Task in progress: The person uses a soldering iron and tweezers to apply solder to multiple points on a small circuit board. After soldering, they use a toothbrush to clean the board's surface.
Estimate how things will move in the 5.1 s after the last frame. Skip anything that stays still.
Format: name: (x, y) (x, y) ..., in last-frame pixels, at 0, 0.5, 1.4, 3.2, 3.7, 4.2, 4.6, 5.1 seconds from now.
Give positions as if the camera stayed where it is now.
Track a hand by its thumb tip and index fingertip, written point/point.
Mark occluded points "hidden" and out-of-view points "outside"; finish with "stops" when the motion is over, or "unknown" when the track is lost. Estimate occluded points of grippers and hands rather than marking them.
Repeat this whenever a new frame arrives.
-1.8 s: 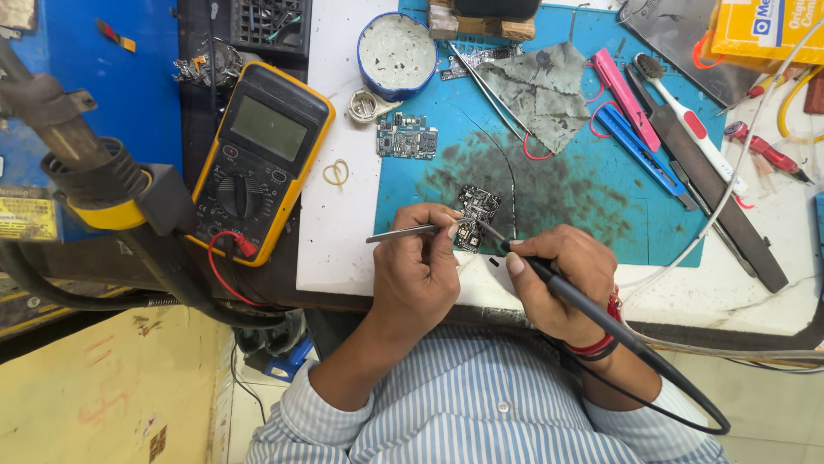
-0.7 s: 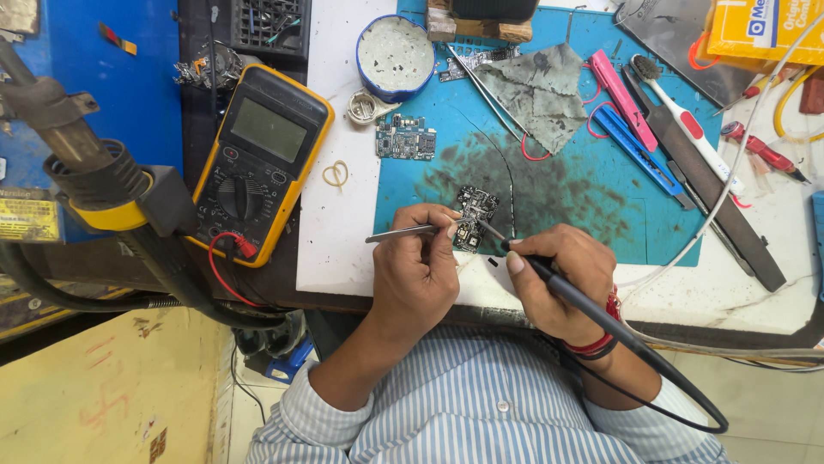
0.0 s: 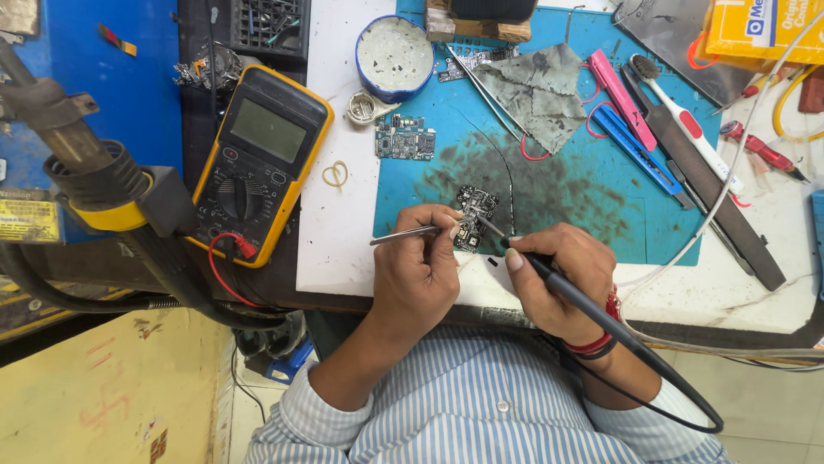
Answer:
black soldering iron: (558, 282) (557, 283) (557, 285) hidden outside stops
metal tweezers: (415, 232) (414, 233) (414, 233) (357, 381) (396, 354) (399, 347) (399, 172) (371, 176)
white and red toothbrush: (688, 122) (688, 122) (688, 122) (688, 122) (688, 122) (688, 122) (651, 79) (685, 60)
left hand: (449, 227)/(446, 221) (450, 227)/(446, 221) (450, 227)/(445, 221) (405, 359)/(403, 351) (437, 348)/(435, 341) (435, 337)/(437, 325) (392, 194)/(380, 169) (463, 228)/(440, 174)

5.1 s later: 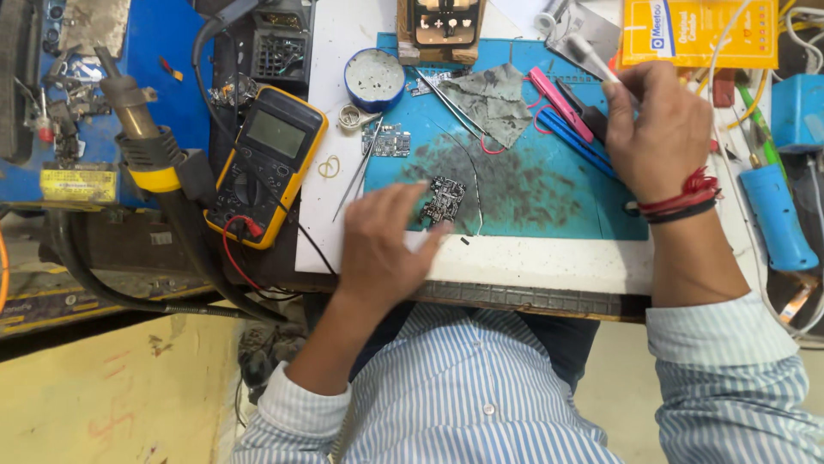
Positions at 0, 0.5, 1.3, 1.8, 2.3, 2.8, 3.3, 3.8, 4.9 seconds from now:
small black circuit board: (443, 202) (454, 201) (460, 199) (463, 195) (458, 200) (459, 207) stops
white and red toothbrush: (605, 72) (531, 181) (524, 181) (518, 188) (511, 205) (531, 200) (536, 197) stops
left hand: (447, 230)/(423, 182) (462, 232)/(449, 182) (464, 238)/(454, 193) (463, 237)/(456, 195) (474, 246)/(443, 180) (474, 251)/(452, 185) stops
right hand: (606, 90)/(621, 89) (524, 192)/(520, 184) (510, 204)/(510, 194) (499, 215)/(493, 205) (488, 222)/(483, 213) (488, 216)/(482, 201) (479, 222)/(485, 213) stops

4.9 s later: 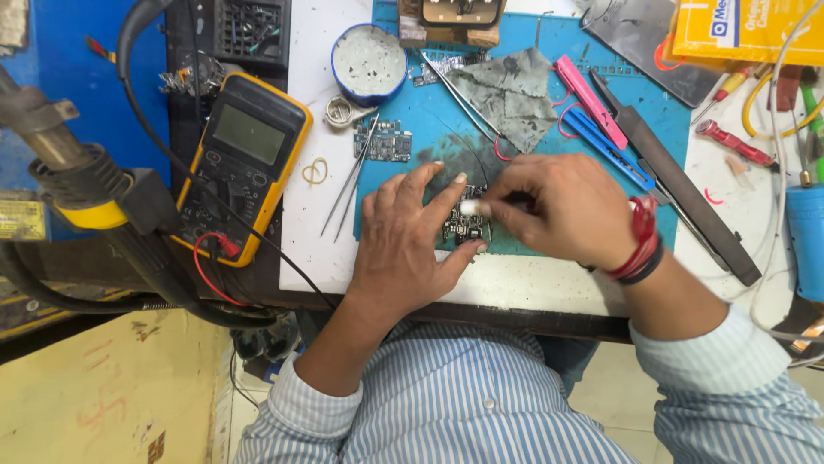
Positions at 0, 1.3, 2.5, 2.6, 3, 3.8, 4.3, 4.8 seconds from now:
white and red toothbrush: (556, 206) (569, 188) (554, 194) (567, 190) (562, 199) (584, 182) (566, 185) (565, 192)
left hand: (479, 249)/(460, 178) (480, 251)/(456, 177) (468, 235)/(466, 189) stops
right hand: (481, 217)/(490, 205) (509, 206)/(513, 190) (489, 212)/(497, 202) (491, 219)/(498, 208) (501, 228)/(508, 217) (508, 209)/(513, 191) (492, 217)/(498, 204) (488, 220)/(498, 208)

